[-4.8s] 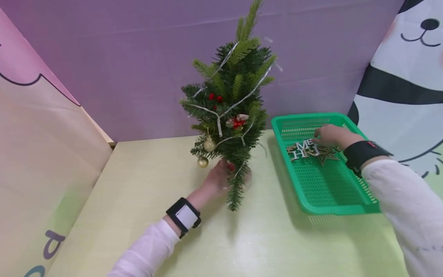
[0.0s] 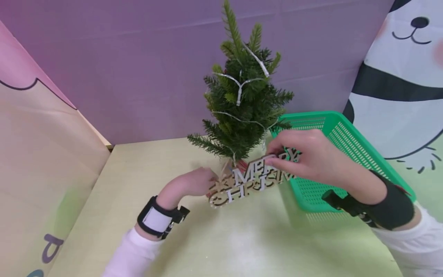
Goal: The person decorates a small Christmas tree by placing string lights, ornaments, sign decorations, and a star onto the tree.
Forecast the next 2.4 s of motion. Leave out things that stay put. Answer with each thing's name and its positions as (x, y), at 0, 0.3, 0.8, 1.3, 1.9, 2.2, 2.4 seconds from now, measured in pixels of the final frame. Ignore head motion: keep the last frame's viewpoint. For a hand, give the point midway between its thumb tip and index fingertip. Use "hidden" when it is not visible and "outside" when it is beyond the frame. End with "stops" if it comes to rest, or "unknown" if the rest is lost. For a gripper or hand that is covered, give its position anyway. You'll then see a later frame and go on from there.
wooden Merry Christmas sign: hidden (252, 181) (248, 193) (239, 180) (244, 183) (257, 156) (253, 153)

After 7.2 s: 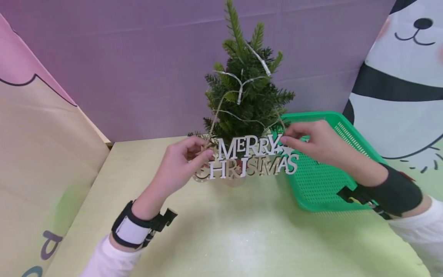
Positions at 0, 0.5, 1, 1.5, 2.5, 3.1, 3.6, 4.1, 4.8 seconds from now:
left hand: (214, 151) (213, 152) (218, 142) (218, 141) (217, 140) (190, 139) (197, 155) (224, 160) (230, 167)
right hand: (283, 143) (282, 145) (281, 145) (281, 146) (282, 142) (305, 130) (312, 140) unknown

